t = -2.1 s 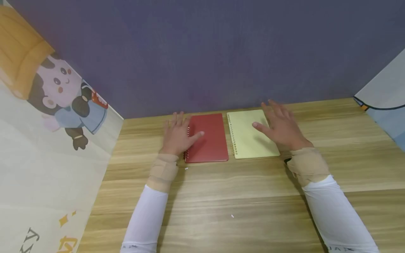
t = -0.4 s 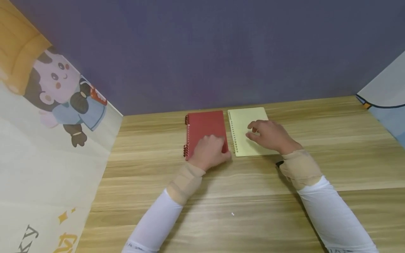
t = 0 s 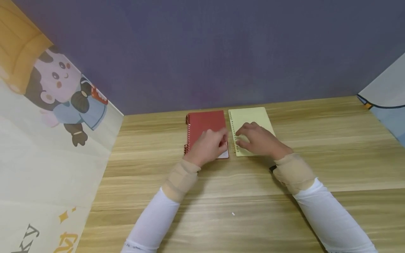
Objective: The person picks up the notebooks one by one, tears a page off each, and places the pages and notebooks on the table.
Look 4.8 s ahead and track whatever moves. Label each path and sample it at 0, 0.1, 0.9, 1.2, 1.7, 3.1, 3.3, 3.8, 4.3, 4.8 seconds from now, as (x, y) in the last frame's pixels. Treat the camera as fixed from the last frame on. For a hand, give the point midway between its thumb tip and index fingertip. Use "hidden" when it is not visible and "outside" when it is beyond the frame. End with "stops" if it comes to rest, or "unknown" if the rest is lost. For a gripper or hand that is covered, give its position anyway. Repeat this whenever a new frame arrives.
red spiral notebook: (207, 134) (207, 134) (202, 135) (193, 133) (189, 136) stops
left hand: (226, 143) (226, 141) (185, 120) (168, 118) (153, 130) (190, 131) stops
right hand: (239, 140) (237, 142) (224, 155) (224, 155) (225, 159) (227, 157) (227, 156) (227, 156) (230, 150) (226, 143)

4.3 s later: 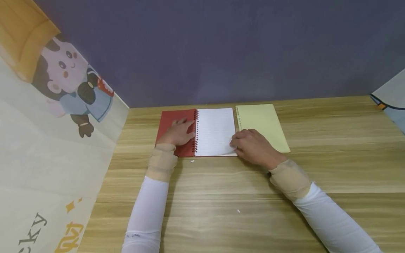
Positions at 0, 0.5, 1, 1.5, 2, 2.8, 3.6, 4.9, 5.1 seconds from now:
right hand: (238, 147) (233, 139) (225, 126) (234, 117) (234, 129) (231, 134) (230, 136) (222, 139) (221, 140)

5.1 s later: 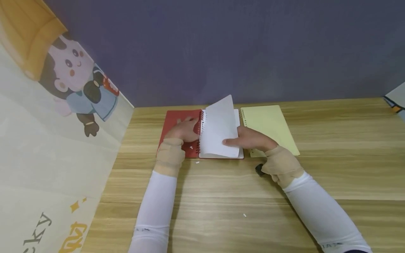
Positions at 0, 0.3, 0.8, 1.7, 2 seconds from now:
white lined page: (220, 129) (218, 131) (219, 141) (225, 139) (225, 139)
right hand: (227, 141) (229, 146) (230, 147) (234, 141) (235, 144)

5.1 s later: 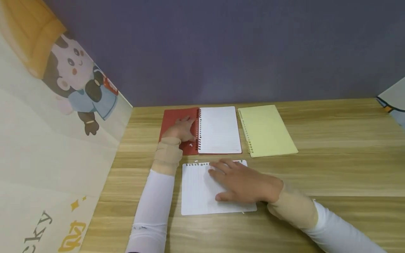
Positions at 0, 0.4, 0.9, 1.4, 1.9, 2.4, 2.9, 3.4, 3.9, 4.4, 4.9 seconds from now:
red spiral notebook: (199, 131) (200, 131) (201, 130) (202, 129) (201, 129) (203, 129) (218, 129) (222, 127) (221, 130) (220, 131) (223, 133)
left hand: (196, 129) (197, 129) (199, 139) (201, 148) (199, 145) (183, 133) (197, 115) (214, 142) (213, 144) (210, 144) (252, 151)
right hand: (214, 184) (224, 141) stops

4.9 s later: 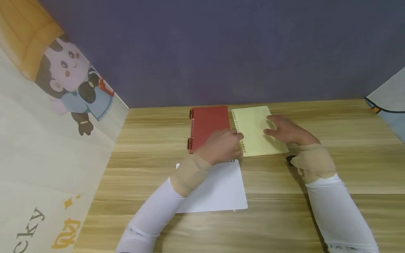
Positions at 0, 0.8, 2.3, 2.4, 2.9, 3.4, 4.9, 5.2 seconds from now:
yellow spiral notebook: (259, 131) (258, 131) (254, 129) (252, 130) (238, 129) stops
left hand: (243, 149) (251, 149) (230, 109) (226, 104) (213, 113) (205, 124) (235, 137) (235, 137)
right hand: (269, 123) (270, 121) (250, 111) (246, 117) (241, 138) (239, 142) (240, 145) (244, 144)

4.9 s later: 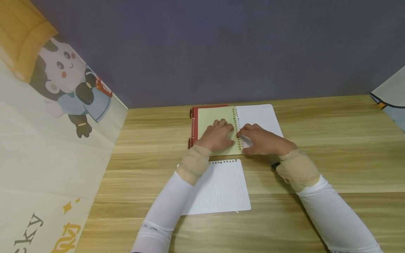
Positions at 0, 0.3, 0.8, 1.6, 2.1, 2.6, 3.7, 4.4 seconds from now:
left hand: (237, 136) (237, 136) (237, 136) (236, 132) (237, 134) (236, 132) (236, 127) (236, 127)
right hand: (242, 144) (246, 143) (273, 128) (273, 108) (273, 112) (270, 118) (269, 128) (267, 133)

